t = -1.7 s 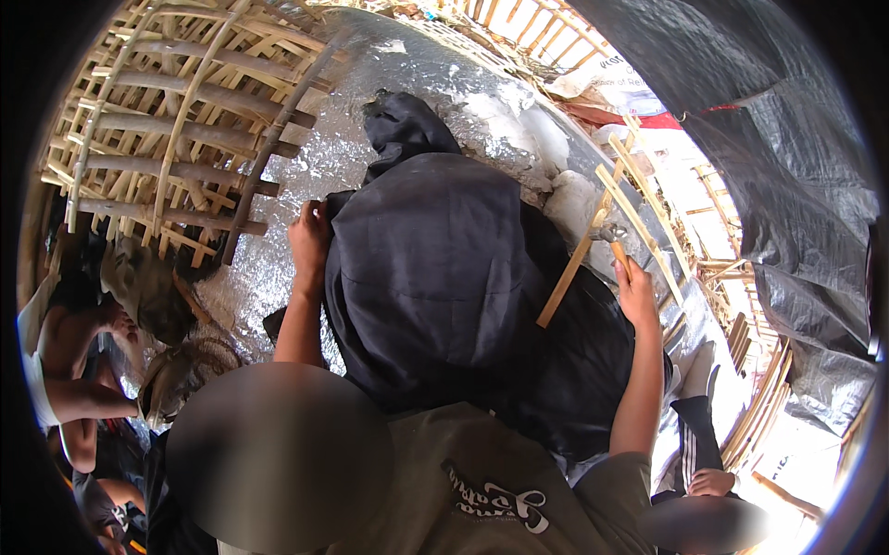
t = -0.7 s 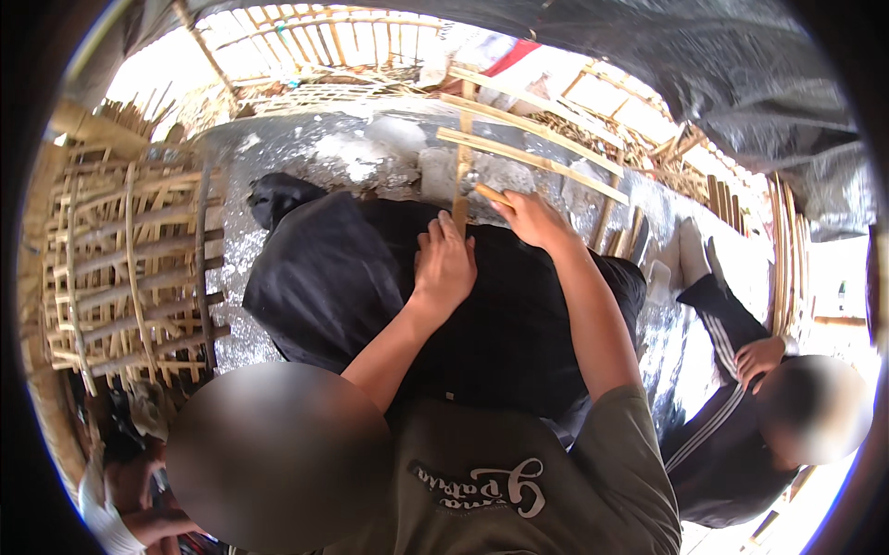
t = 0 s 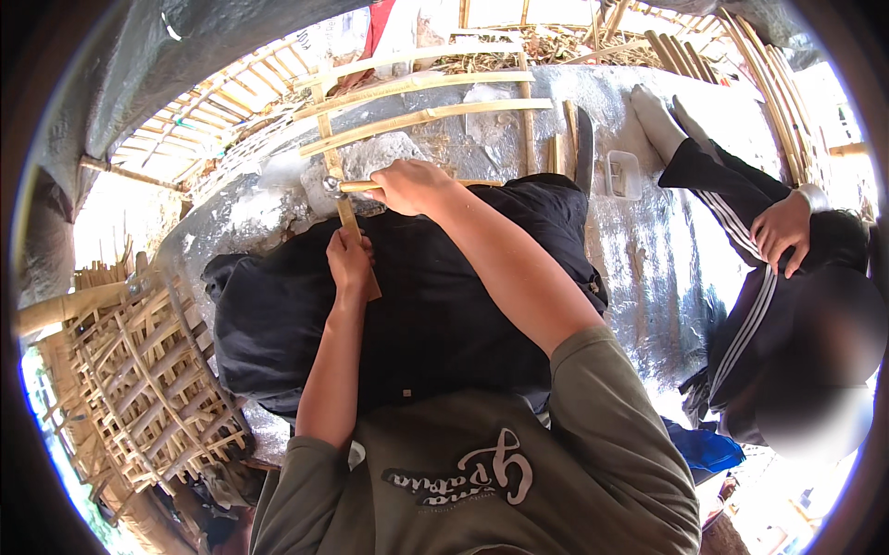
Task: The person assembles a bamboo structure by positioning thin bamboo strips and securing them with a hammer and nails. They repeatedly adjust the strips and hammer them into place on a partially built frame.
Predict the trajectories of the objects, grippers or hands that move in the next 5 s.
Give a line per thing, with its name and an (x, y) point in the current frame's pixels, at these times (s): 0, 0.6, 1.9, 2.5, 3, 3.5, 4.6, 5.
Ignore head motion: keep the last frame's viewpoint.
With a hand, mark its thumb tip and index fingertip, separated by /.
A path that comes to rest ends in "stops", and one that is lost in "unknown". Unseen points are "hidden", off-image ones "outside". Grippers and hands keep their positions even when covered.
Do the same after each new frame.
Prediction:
wooden-handled hammer: (361, 186) (442, 89) (619, 312) (619, 312) (619, 312) (619, 312) (619, 312) hidden
long bamboo strip: hidden hidden hidden hidden hidden hidden (678, 191) (667, 170)
right hand: (368, 193)/(385, 189) (453, 114)/(470, 113) (564, 266)/(566, 264) (563, 273)/(578, 267) (576, 281)/(586, 267) (554, 296)/(554, 287) (665, 251)/(654, 249) (696, 221)/(663, 206)

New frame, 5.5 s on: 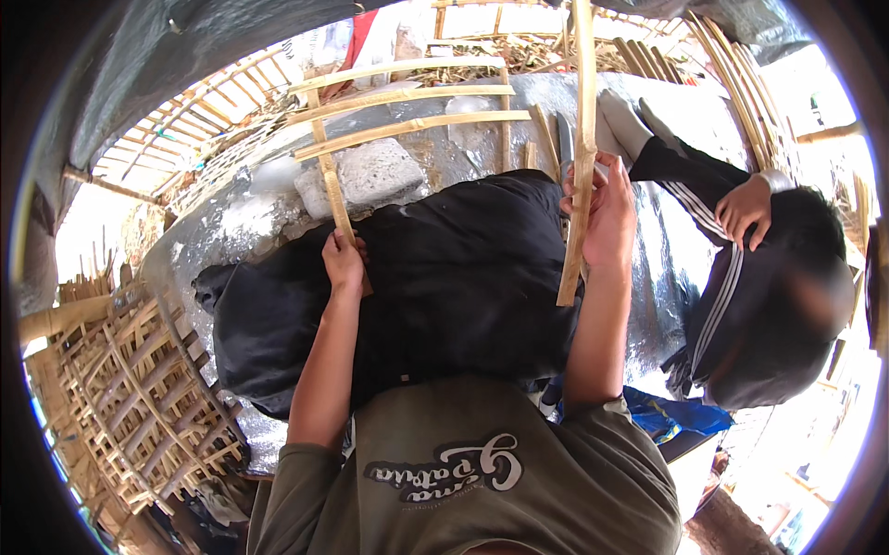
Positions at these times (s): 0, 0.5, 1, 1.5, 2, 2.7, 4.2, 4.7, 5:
partly built bamboo frame: (400, 119) (391, 117) (383, 120) (379, 119) (365, 130) stops
long bamboo strip: (585, 139) (477, 96) (444, 107) (414, 103) (395, 158) (413, 162) stops
left hand: (338, 227)/(356, 233) (342, 228)/(358, 234) (345, 226)/(361, 234) (346, 226)/(362, 234) (347, 225)/(364, 234) (347, 225)/(364, 233) (355, 235)/(323, 214) (369, 221)/(334, 196) (365, 207)/(324, 181)
right hand: (620, 160)/(591, 155) (519, 152)/(501, 154) (485, 175)/(476, 172) (460, 179)/(474, 169) (454, 151)/(451, 136) (465, 158)/(465, 146) (476, 158)/(470, 148) stops

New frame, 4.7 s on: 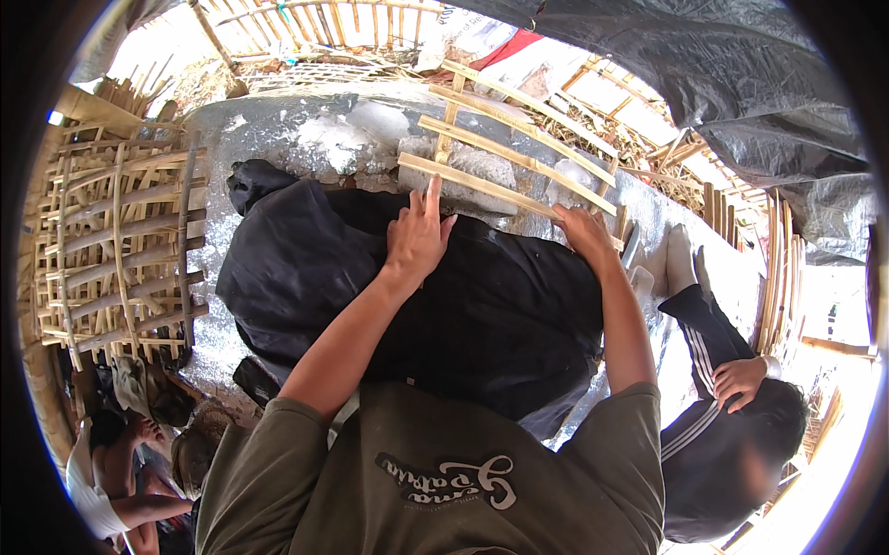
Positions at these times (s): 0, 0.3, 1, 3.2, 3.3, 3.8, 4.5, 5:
left hand: (447, 219)/(431, 178) (455, 207)/(435, 160) (433, 159)/(371, 148) (427, 165)/(400, 173) (429, 164)/(402, 171) (432, 159)/(405, 167) (432, 159)/(409, 167) (403, 152)/(391, 163)
right hand: (557, 221)/(557, 214) (556, 222)/(556, 213) (555, 221)/(553, 212) (553, 236)/(559, 208) (551, 235)/(557, 203) (424, 220)/(457, 170) (416, 228)/(448, 176) (415, 226)/(449, 174)

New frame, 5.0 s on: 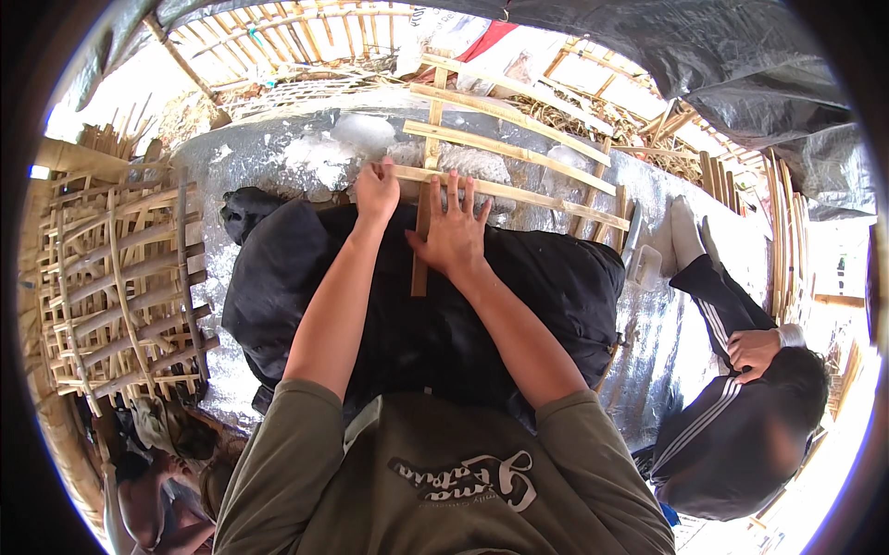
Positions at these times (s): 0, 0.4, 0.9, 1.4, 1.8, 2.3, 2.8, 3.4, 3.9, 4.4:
left hand: (391, 161)/(381, 174) (391, 183)/(382, 191) (418, 206)/(416, 214) (418, 209)/(415, 214) (418, 210)/(416, 213) (417, 210)/(415, 214) (420, 210)/(417, 215) (419, 207)/(415, 211) (422, 204)/(399, 165) (429, 211)/(404, 168)

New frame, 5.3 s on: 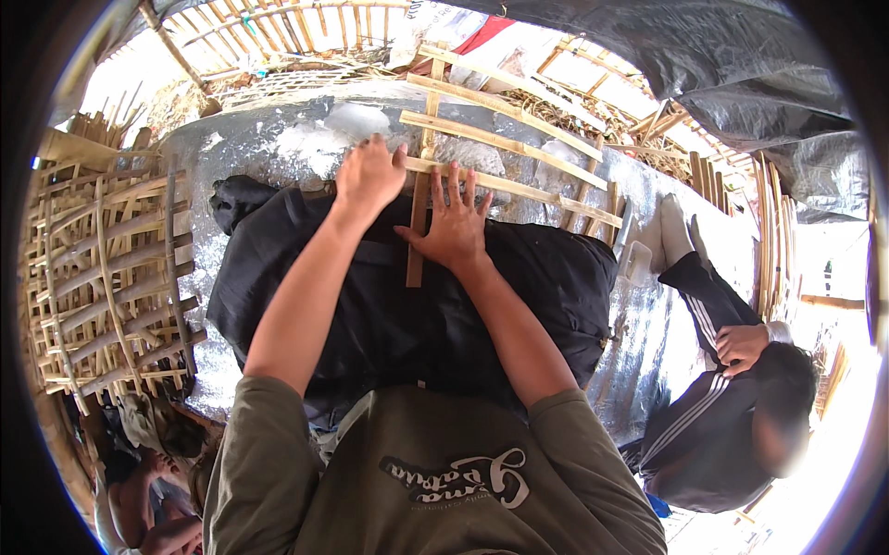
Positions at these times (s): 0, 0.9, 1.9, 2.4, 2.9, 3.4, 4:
left hand: (407, 151)/(376, 144) (423, 163)/(385, 174) (417, 163)/(383, 169) (410, 161)/(378, 167) (411, 163)/(372, 158) stops
right hand: (402, 230)/(441, 169) (401, 232)/(441, 171) (650, 245)/(653, 241) (628, 269)/(630, 260) (635, 266)/(639, 263) stops

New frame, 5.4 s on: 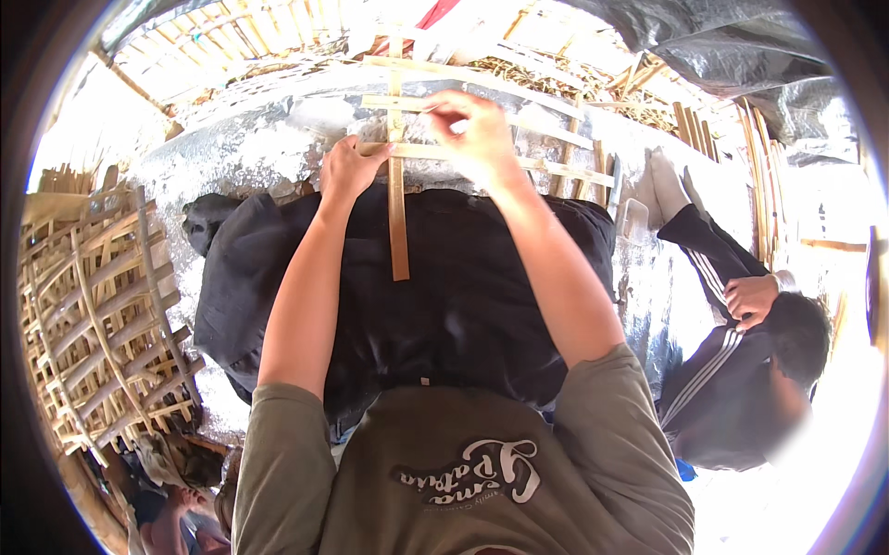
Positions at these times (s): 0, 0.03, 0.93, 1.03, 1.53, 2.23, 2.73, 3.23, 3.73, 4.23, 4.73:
long bamboo strip: (517, 162) (517, 161) (487, 151) stops
small nail: (424, 112) (418, 113) (401, 139) stops
left hand: (394, 150)/(362, 154) (394, 149)/(362, 154) (396, 144)/(363, 153) (395, 144)/(362, 153) (395, 142)/(361, 154) (395, 143)/(362, 150) (396, 142)/(356, 144) (374, 136)/(354, 149) (389, 138)/(387, 124) (397, 139)/(396, 135) (391, 138)/(393, 132)
right hand: (432, 118)/(428, 107) (426, 120)/(422, 111) (407, 139)/(406, 132) (406, 139)/(405, 133) (405, 138)/(404, 131) (403, 138)/(400, 136) (403, 136)/(403, 133) (402, 138)/(401, 134) (404, 140)/(402, 125) (407, 141)/(415, 118) (402, 144)/(412, 124)

